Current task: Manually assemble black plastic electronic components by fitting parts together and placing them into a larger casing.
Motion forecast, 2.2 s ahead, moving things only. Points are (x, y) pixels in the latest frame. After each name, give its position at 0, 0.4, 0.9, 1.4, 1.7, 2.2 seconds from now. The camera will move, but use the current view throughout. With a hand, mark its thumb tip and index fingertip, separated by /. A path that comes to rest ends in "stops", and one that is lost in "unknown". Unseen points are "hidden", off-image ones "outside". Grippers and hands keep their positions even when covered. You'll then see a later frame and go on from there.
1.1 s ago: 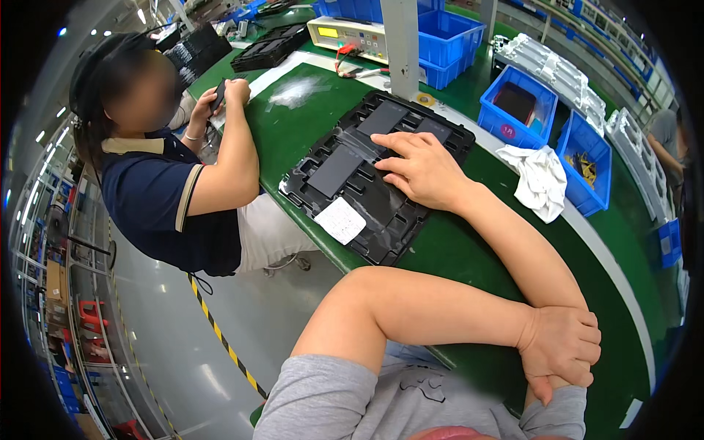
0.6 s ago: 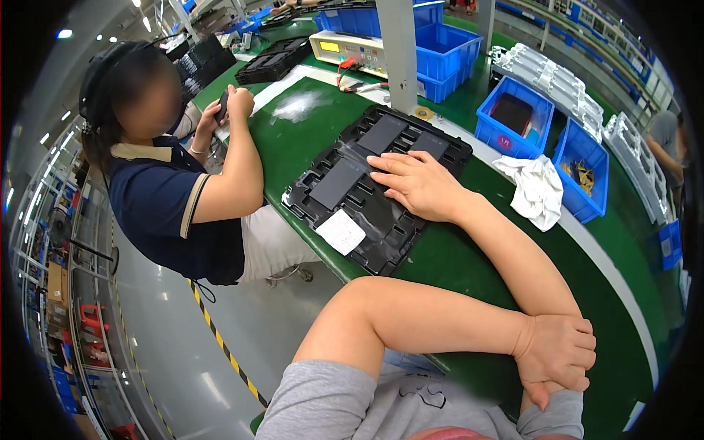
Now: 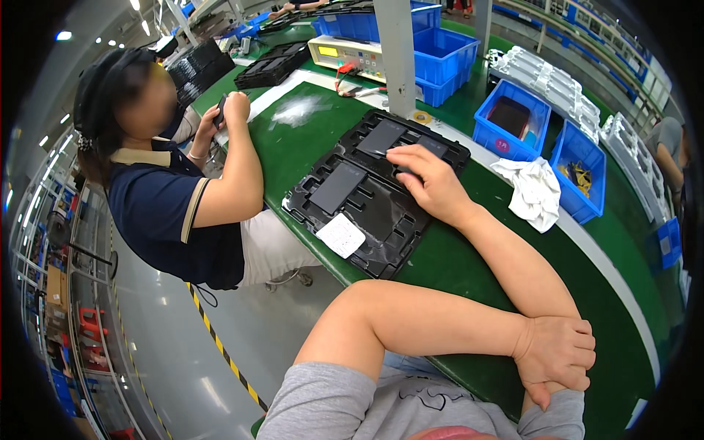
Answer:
black adhesive strip with clear film: (391, 172) (399, 161) (402, 160) (402, 151) stops
right hand: (402, 177)/(394, 158) (421, 157)/(421, 151) (420, 156)/(427, 133) (421, 154)/(425, 135) (420, 154)/(421, 139) (419, 155)/(420, 141)

